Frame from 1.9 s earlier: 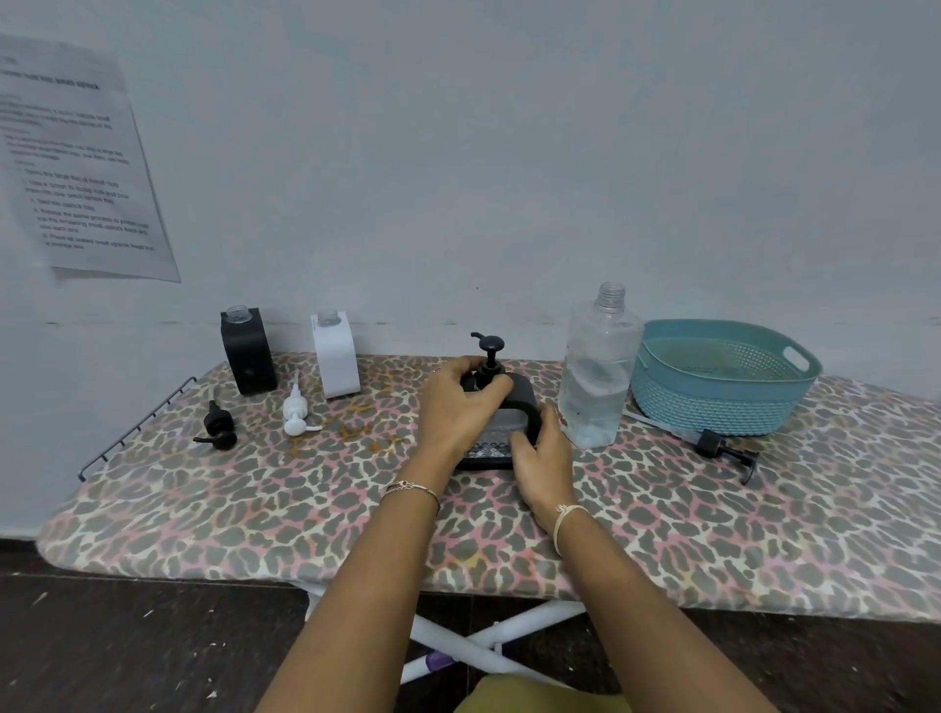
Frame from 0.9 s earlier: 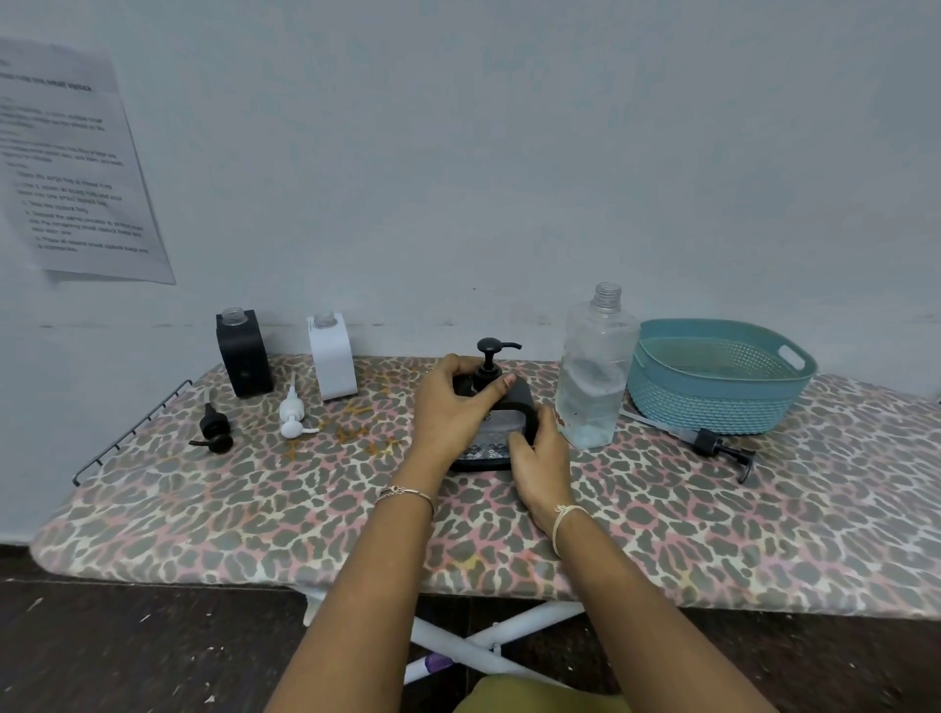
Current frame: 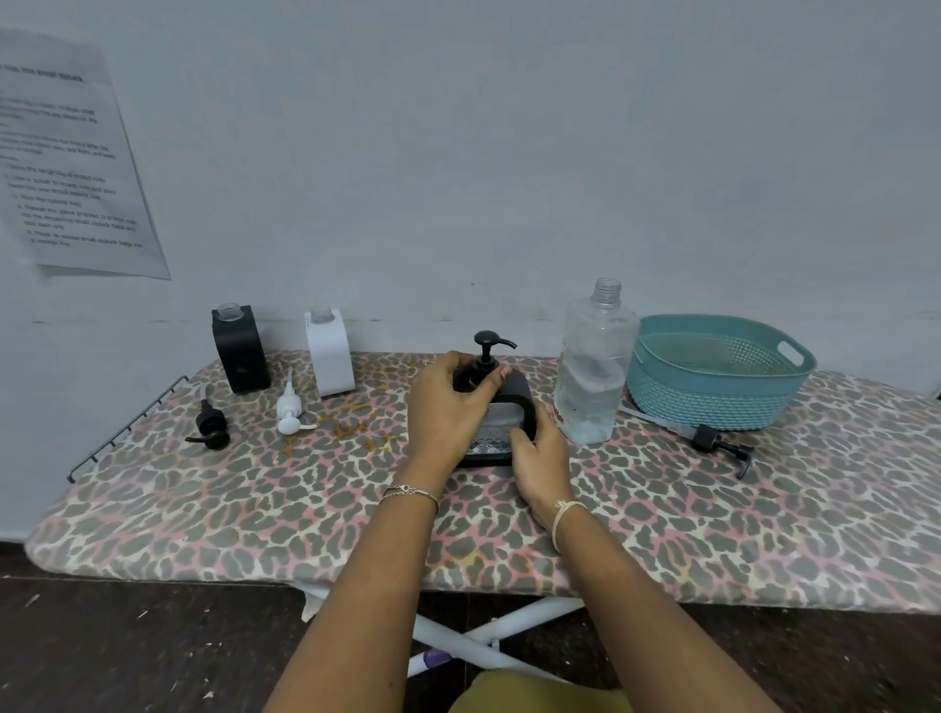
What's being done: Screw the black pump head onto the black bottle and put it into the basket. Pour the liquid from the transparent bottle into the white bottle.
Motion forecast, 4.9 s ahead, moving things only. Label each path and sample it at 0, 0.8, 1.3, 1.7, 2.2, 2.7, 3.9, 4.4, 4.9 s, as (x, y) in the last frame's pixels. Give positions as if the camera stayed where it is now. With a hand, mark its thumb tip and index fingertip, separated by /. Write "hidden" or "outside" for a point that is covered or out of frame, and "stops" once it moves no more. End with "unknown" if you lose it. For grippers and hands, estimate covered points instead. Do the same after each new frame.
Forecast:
black dispenser bottle: (493, 419) (490, 420) (493, 419) (492, 420) (489, 424) (590, 430) (743, 344) (737, 358) (746, 353)
black pump head: (487, 350) (488, 352) (486, 351) (485, 351) (485, 353) (597, 339) (768, 283) (771, 310) (772, 312)
left hand: (504, 366)/(488, 363) (514, 370)/(482, 365) (507, 360)/(481, 358) (503, 363)/(481, 355) (502, 370)/(485, 363) (619, 361)/(605, 361) (719, 364)/(666, 332) (718, 366)/(670, 330) (689, 385)/(669, 350)
right hand: (516, 431)/(509, 395) (514, 427)/(509, 393) (515, 429)/(511, 393) (513, 431)/(510, 396) (482, 442)/(508, 400) (586, 433)/(616, 387) (738, 322)/(787, 310) (737, 339)/(797, 341) (712, 363)/(752, 351)

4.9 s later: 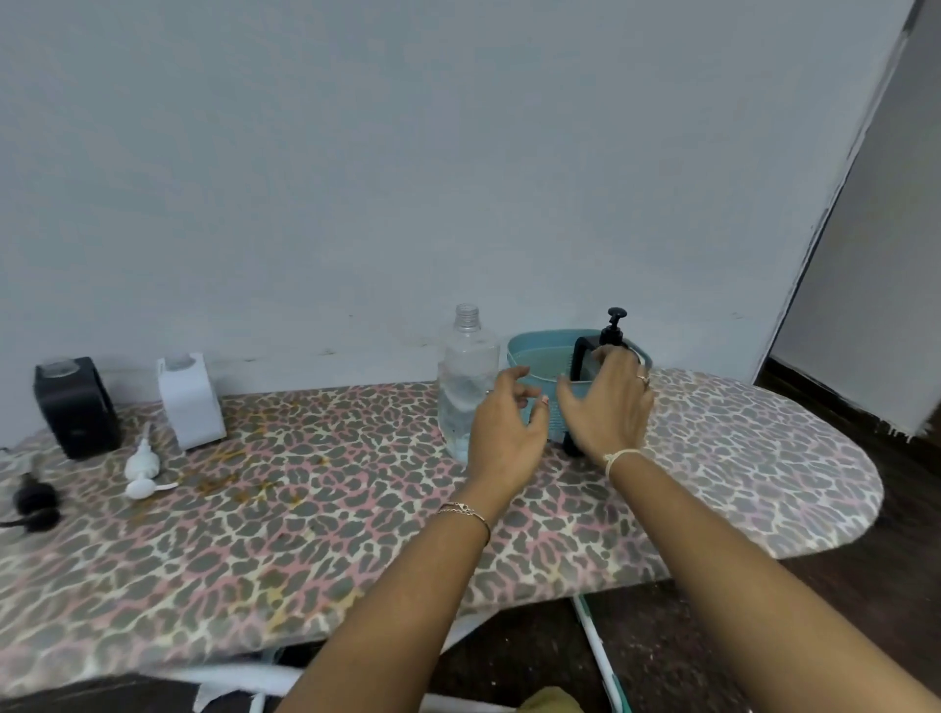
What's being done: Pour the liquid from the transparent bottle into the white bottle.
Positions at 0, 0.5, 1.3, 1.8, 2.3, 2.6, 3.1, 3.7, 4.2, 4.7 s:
white dispenser bottle: (191, 401) (191, 401) (193, 380) (275, 411) (337, 438) (351, 431) (355, 410) (354, 405) (332, 405) (334, 405)
transparent bottle: (466, 382) (466, 382) (466, 382) (466, 382) (466, 382) (466, 382) (466, 382) (442, 372) (400, 373) (403, 375)
left hand: (543, 395)/(526, 365) (348, 430)/(333, 404) (187, 365)/(165, 377) (259, 403)/(203, 383) (339, 455)/(309, 411) (358, 442)/(321, 415) (375, 419)/(330, 409) (370, 417)/(318, 379) (350, 418)/(301, 378) (348, 422)/(298, 381)
right hand: (565, 374)/(596, 359) (369, 448)/(379, 425) (173, 408)/(202, 383) (289, 400)/(297, 378) (364, 418)/(348, 386) (376, 421)/(383, 373) (436, 405)/(508, 357) (423, 395)/(454, 345) (412, 397)/(402, 336) (424, 404)/(394, 338)

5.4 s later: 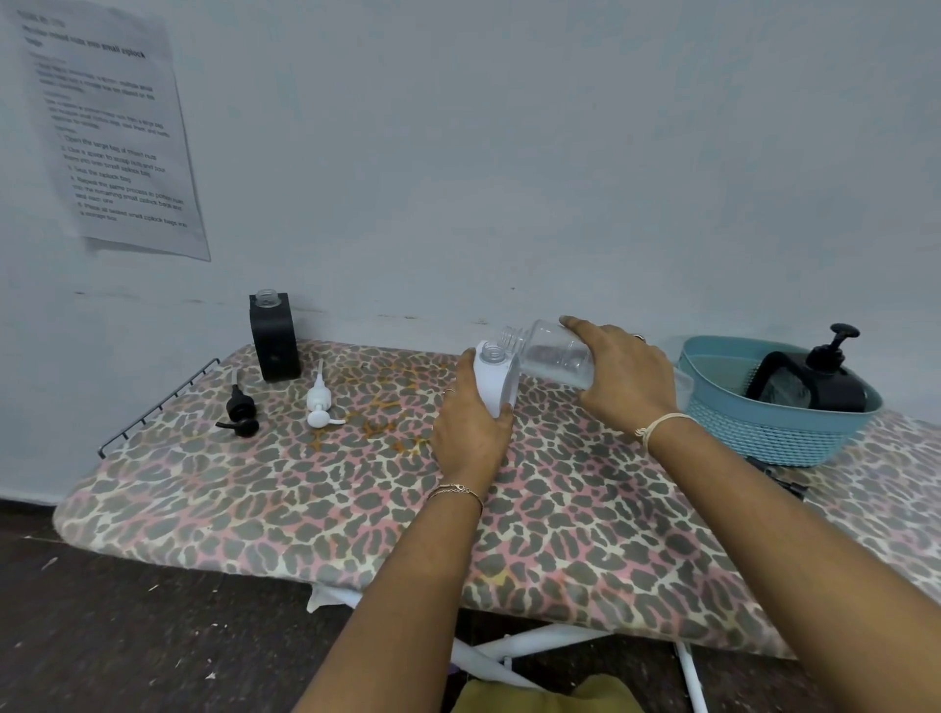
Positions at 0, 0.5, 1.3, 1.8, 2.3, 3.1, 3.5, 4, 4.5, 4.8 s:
left hand: (509, 399)/(466, 348) (509, 399)/(468, 348) (510, 397)/(467, 349) (510, 396)/(468, 348) (510, 398)/(467, 348) (508, 414)/(467, 350) stops
right hand: (590, 387)/(568, 314) (592, 378)/(566, 311) (595, 371)/(564, 308) (589, 367)/(563, 308) (595, 363)/(564, 305) stops

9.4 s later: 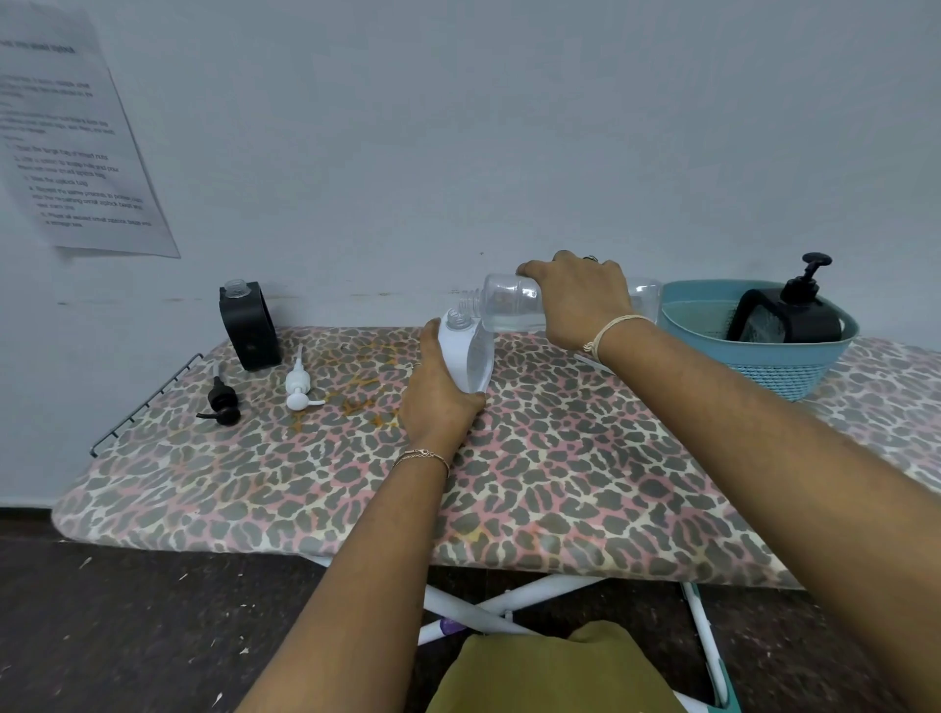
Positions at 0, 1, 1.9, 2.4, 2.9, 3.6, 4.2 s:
transparent bottle: (548, 301) (547, 301) (548, 301) (548, 302) (547, 300) (539, 326) (579, 323)
left hand: (491, 383)/(437, 320) (489, 382)/(437, 321) (490, 386)/(437, 321) (488, 384)/(435, 321) (489, 386)/(437, 320) (487, 390)/(441, 320) (473, 400)/(445, 321)
right hand: (559, 306)/(523, 262) (560, 307)/(523, 260) (560, 305)/(522, 258) (560, 304)/(523, 258) (560, 301)/(523, 260) (561, 344)/(537, 286) (549, 332)/(592, 291)

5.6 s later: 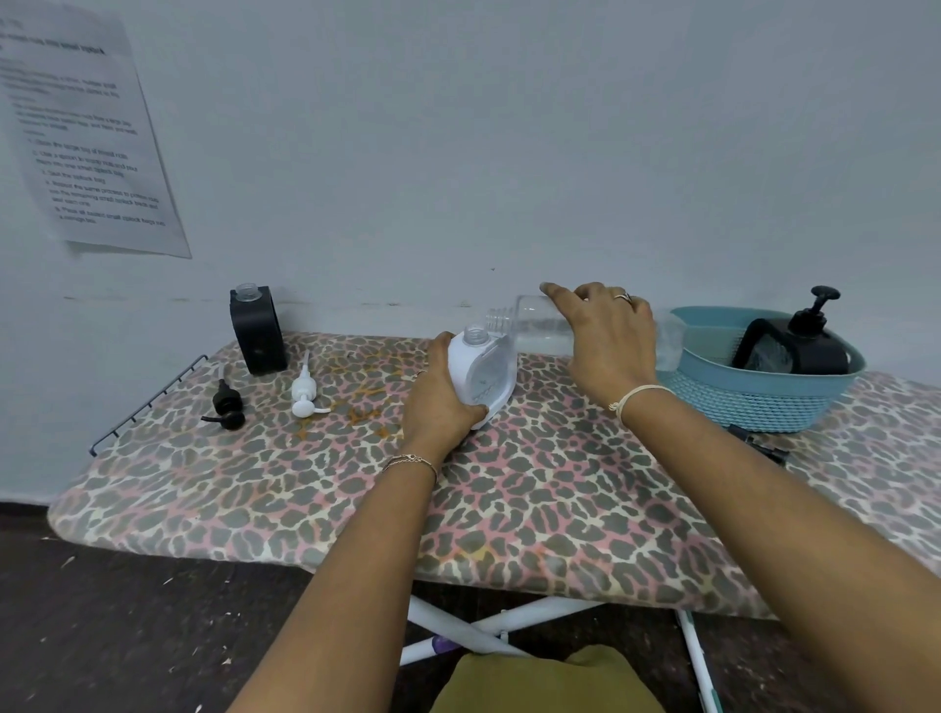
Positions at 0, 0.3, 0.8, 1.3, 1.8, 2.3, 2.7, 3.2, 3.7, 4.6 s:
right hand: (593, 338)/(556, 275) (585, 340)/(553, 274) (575, 338)/(545, 272) (574, 331)/(540, 270) stops

